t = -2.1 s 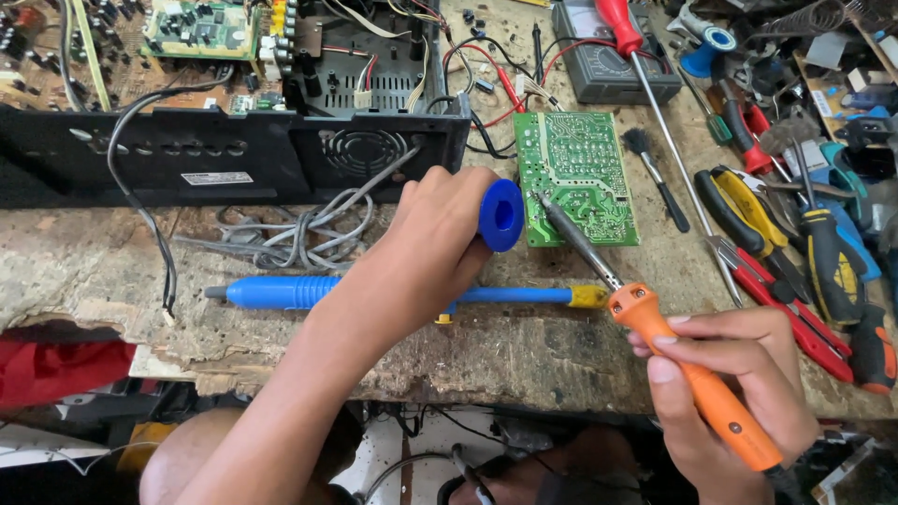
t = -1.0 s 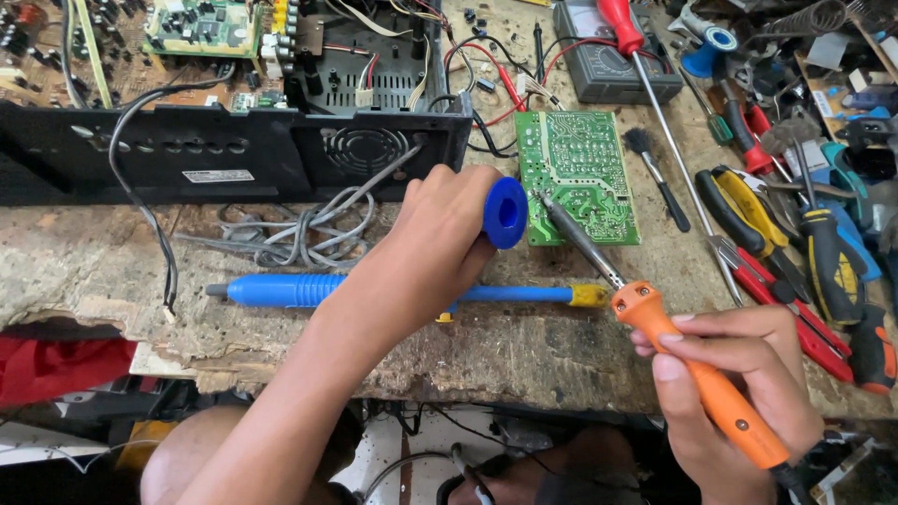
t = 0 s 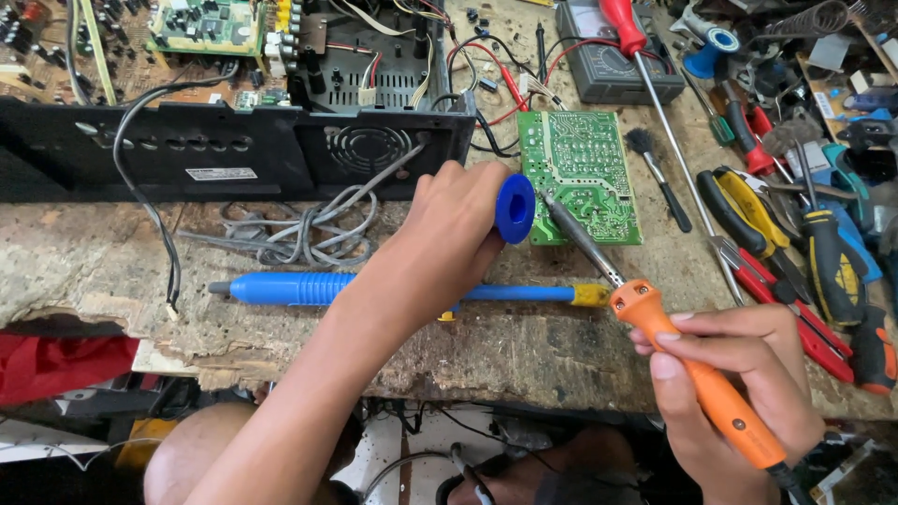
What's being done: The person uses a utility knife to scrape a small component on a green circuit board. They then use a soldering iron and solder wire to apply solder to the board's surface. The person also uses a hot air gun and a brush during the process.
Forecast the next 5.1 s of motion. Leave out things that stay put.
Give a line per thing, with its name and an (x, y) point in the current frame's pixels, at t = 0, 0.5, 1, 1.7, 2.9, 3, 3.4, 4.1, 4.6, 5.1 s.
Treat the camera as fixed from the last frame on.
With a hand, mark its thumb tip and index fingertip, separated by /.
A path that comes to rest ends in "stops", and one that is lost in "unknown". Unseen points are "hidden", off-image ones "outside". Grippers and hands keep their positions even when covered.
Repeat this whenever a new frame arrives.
orange soldering iron: (645, 310) (646, 311) (647, 309) (654, 311) (675, 298) (677, 300) (694, 283) (660, 317) stops
blue solder wire spool: (514, 209) (514, 208) (515, 209) (514, 208) (594, 326) (591, 325) (567, 299) (506, 214) (510, 216) (518, 218)
left hand: (493, 227)/(510, 203) (485, 225)/(506, 206) (488, 226)/(509, 206) (488, 228)/(511, 202) (615, 367)/(597, 340) (609, 364)/(596, 337) (584, 339)/(587, 297) (493, 242)/(503, 226) (491, 240)/(497, 217) (495, 239)/(506, 210)
right hand: (662, 344)/(667, 337) (665, 345)/(666, 335) (665, 343)/(670, 336) (682, 352)/(683, 342) (622, 362)/(639, 326) (625, 362)/(634, 344) (652, 336)/(655, 325) (682, 356)/(686, 354) (674, 350)/(681, 351) (674, 352)/(682, 351)

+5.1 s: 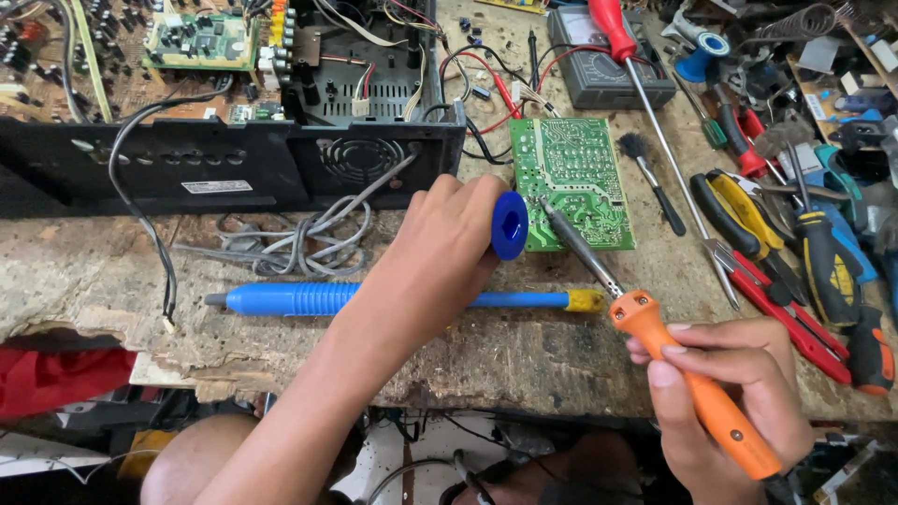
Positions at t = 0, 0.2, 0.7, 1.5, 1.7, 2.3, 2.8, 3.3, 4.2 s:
left hand: (486, 246)/(495, 218) (483, 246)/(492, 220) (485, 248)/(500, 213) (491, 243)/(502, 205) stops

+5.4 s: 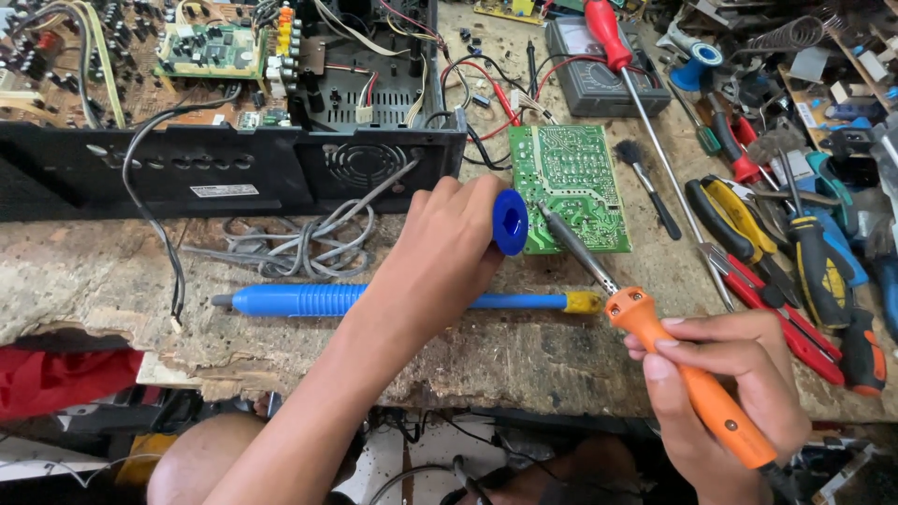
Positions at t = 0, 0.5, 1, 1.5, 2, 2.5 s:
orange soldering iron: (638, 317) (642, 318) (803, 354) (897, 330) (807, 369) (691, 408)
blue solder wire spool: (508, 223) (486, 240) (473, 246) stops
blue desoldering pump: (407, 300) (407, 300) (413, 292) (485, 348) (531, 461) hidden
left hand: (490, 244)/(502, 202) (475, 257)/(471, 224) (436, 341)/(411, 260) (471, 376)/(481, 330) (527, 425)/(519, 440) unknown
right hand: (657, 351)/(665, 348) (660, 353)/(667, 350) (844, 412)/(854, 393) outside (880, 492)/(826, 485) (689, 406)/(693, 412)

